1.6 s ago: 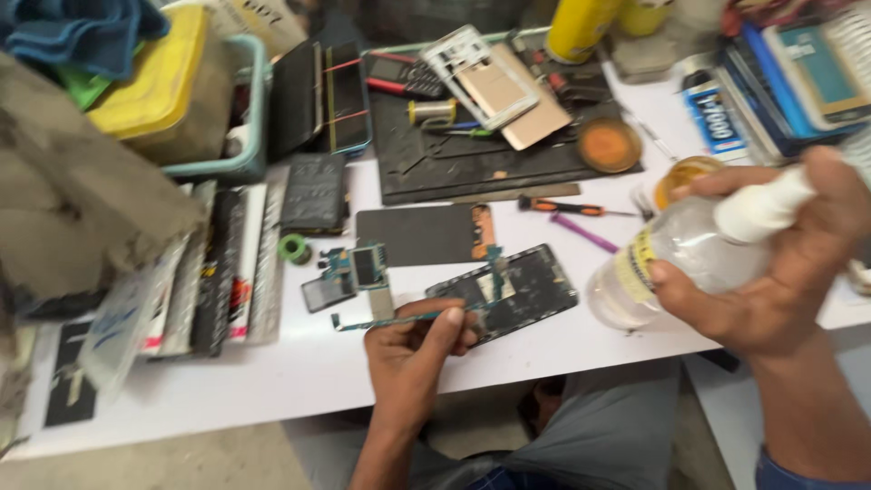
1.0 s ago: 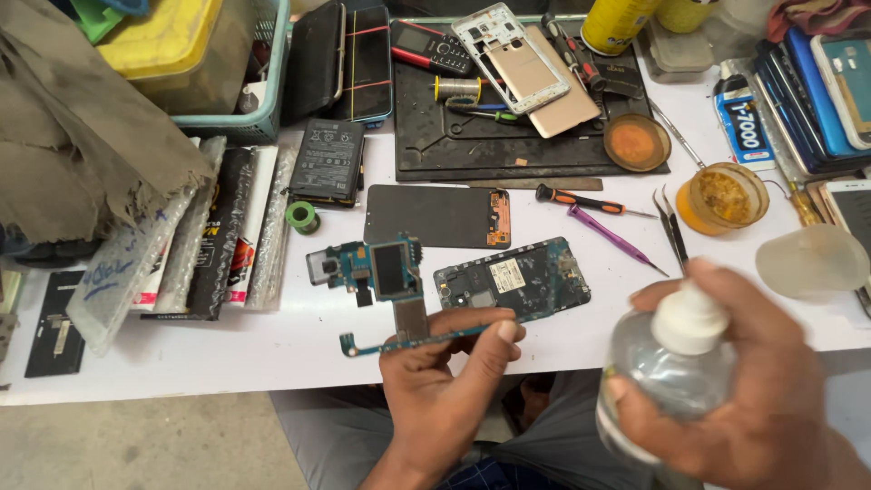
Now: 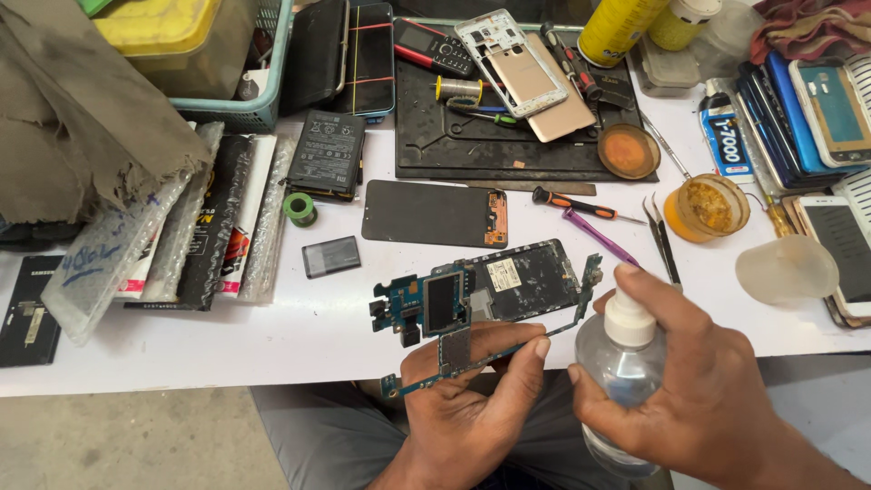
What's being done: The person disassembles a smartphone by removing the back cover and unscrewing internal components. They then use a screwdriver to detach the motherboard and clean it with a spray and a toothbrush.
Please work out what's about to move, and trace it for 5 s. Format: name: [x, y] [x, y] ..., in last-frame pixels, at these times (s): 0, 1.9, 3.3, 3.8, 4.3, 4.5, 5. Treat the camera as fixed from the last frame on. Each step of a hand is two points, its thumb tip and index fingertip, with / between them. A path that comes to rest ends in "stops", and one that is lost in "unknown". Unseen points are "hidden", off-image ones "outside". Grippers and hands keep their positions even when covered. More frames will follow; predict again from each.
clear spray bottle: [623, 374] [713, 86] [702, 120] stops
teal phone motherboard: [455, 348] [388, 298] [370, 308] [364, 317] [373, 305] [384, 285] [406, 288]
blue toothbrush: [482, 109] [482, 109] [580, 211] [572, 264] [505, 199] [564, 210] [586, 282]
black phone chassis with white label: [509, 283] [509, 283] [509, 283] [495, 293] [449, 215] stops
left hand: [537, 350]/[537, 333] [462, 312]/[466, 305] [448, 318]/[452, 309] [442, 327]/[447, 318] [449, 319]/[454, 315] [455, 314]/[460, 317] [452, 334]/[433, 356]
right hand: [577, 380]/[637, 272] [775, 29]/[802, 31] [536, 247]/[538, 201] [519, 333]/[493, 249] [451, 243]/[471, 186] [538, 224]/[540, 210] [577, 290]/[568, 261]

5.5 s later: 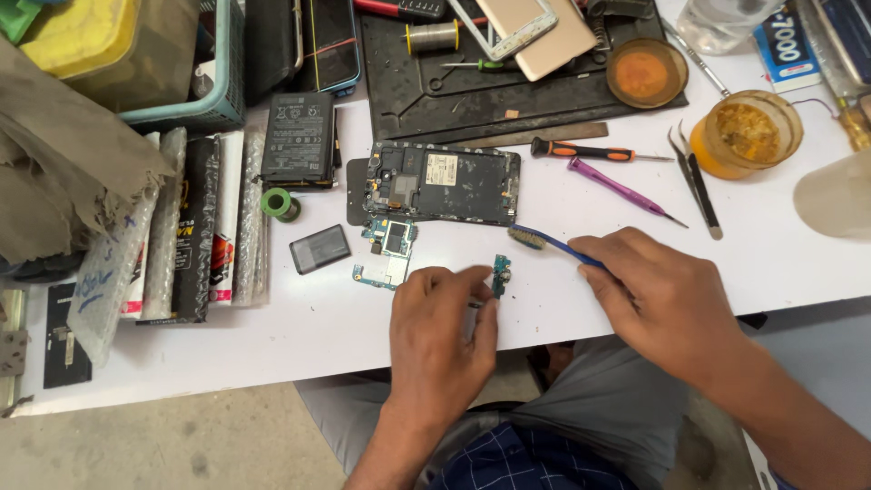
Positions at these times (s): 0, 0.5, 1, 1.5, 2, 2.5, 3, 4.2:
blue toothbrush: [593, 263] [582, 302] [577, 301] [583, 298] [590, 289] [602, 279] [592, 295] [601, 288]
left hand: [491, 308]/[487, 271] [508, 347]/[491, 309] [506, 350]/[491, 312] [504, 348]/[490, 310] [503, 352]/[490, 308] [505, 353]/[490, 308] [505, 353]/[490, 312] [498, 360]/[491, 308]
right hand: [585, 275]/[574, 246] [584, 317]/[543, 281] [580, 310]/[543, 282] [586, 316]/[546, 279] [582, 312]/[545, 275] [595, 313]/[559, 279] [582, 316]/[544, 289] [589, 305]/[562, 276]

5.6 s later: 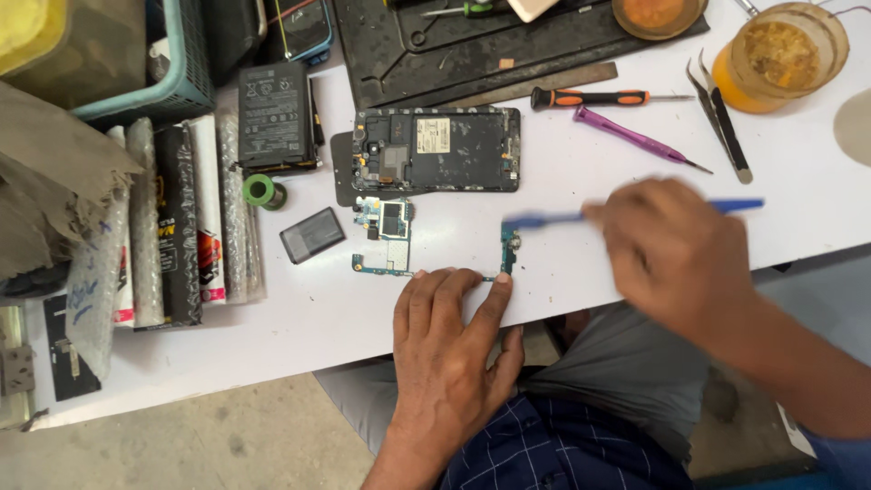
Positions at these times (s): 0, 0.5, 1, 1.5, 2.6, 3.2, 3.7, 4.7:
blue toothbrush: [629, 212] [628, 207] [625, 204] [613, 231] [605, 241] [622, 219] [620, 240] [657, 241]
left hand: [513, 332]/[502, 279] [511, 333]/[503, 278] [510, 331]/[502, 277] [510, 328]/[500, 274] [512, 329]/[505, 277] [513, 329]/[507, 278] [511, 329]/[503, 275] [531, 335]/[517, 276]
right hand: [608, 236]/[585, 219] [609, 233]/[584, 216] [605, 229]/[582, 212] [597, 240]/[576, 226] [591, 255]/[569, 234] [594, 234]/[578, 223] [592, 243]/[579, 233] [625, 250]/[614, 233]

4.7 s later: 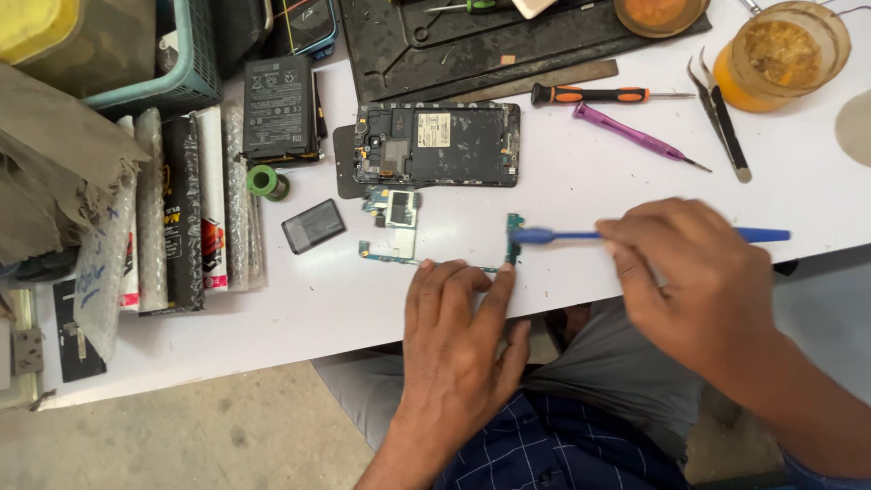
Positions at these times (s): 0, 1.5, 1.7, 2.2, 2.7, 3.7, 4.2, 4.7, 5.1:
teal phone motherboard: [403, 242] [491, 245] [491, 245] [490, 245] [499, 260] [506, 272] stops
blue toothbrush: [648, 235] [711, 256] [693, 255] [706, 239] [642, 249] [603, 232] [576, 227] [602, 208] [579, 217]
left hand: [523, 326]/[509, 268] [505, 320]/[480, 265] [505, 320]/[480, 265] [504, 320]/[481, 264] [515, 331]/[489, 278] [524, 330]/[504, 279] stops
right hand: [617, 244]/[606, 227] [686, 258]/[679, 248] [664, 258]/[656, 248] [676, 248]/[672, 237] [620, 258]/[609, 239] [581, 231]/[567, 224] [559, 234]/[540, 224] [578, 222]/[560, 214] [558, 227]/[541, 221]

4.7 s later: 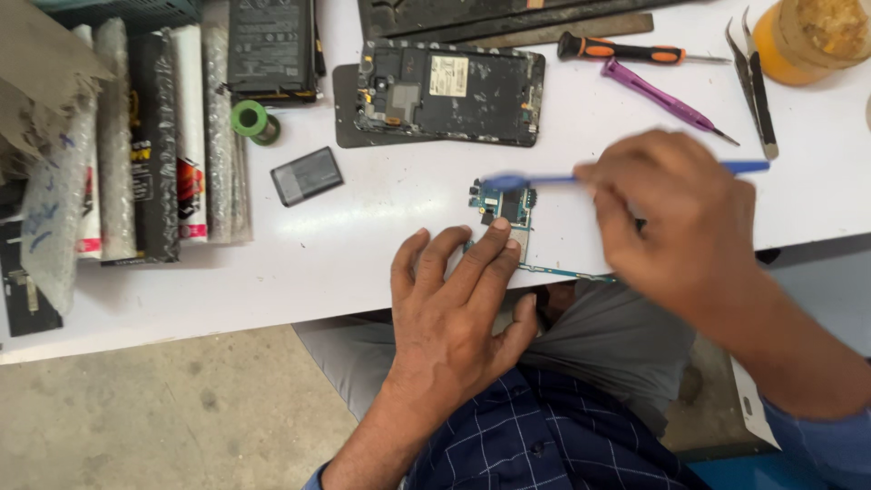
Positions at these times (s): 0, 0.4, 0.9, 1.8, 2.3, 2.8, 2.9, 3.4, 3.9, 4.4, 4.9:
teal phone motherboard: [516, 244] [515, 243] [516, 241] [518, 241] [518, 241] [519, 235] [525, 218] stops
blue toothbrush: [623, 176] [599, 184] [643, 180] [669, 194] [670, 231] [710, 240] [710, 240] [676, 238] [689, 225] [645, 232] [630, 234]
left hand: [525, 298]/[511, 247] [525, 296]/[510, 245] [525, 298]/[509, 246] [526, 298]/[511, 244] [528, 302]/[511, 242] [498, 261]/[482, 164] [503, 251]/[483, 161] [476, 251]/[467, 169] stops
right hand: [595, 189]/[577, 179] [575, 193]/[558, 185] [622, 196]/[606, 182] [646, 209]/[632, 192] [650, 238]/[638, 222] [683, 241]/[680, 225] [684, 241]/[678, 226] [650, 245]/[637, 227] [662, 234]/[651, 220] [627, 242]/[615, 229] [620, 240]/[605, 225]

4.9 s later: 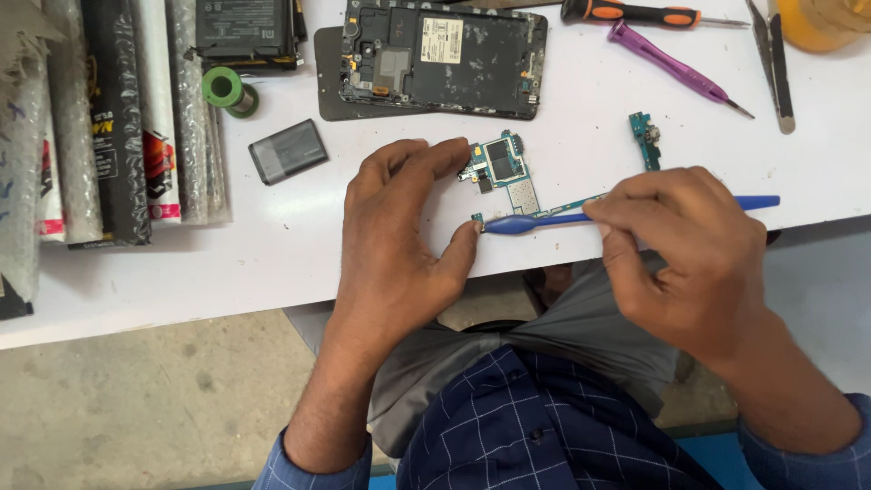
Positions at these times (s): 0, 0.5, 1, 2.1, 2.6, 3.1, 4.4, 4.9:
teal phone motherboard: [523, 196] [521, 200] [509, 187] [493, 198] [383, 123] [340, 140] stops
blue toothbrush: [631, 214] [675, 152] [741, 174] [700, 195] [679, 154] [623, 158] [693, 193] [726, 182]
left hand: [468, 232]/[458, 145] [465, 231]/[449, 143] [471, 225]/[461, 164] [439, 217]/[446, 192] [344, 162]/[339, 154] [298, 182]/[288, 172] [303, 183]/[294, 178] [297, 184]/[291, 183]
right hand: [621, 221]/[606, 204] [626, 159]/[647, 103] [656, 179]/[673, 157] [633, 189]/[652, 179] [632, 158]/[666, 120] [591, 178]/[599, 162] [664, 203]/[662, 194] [697, 197]/[695, 186]

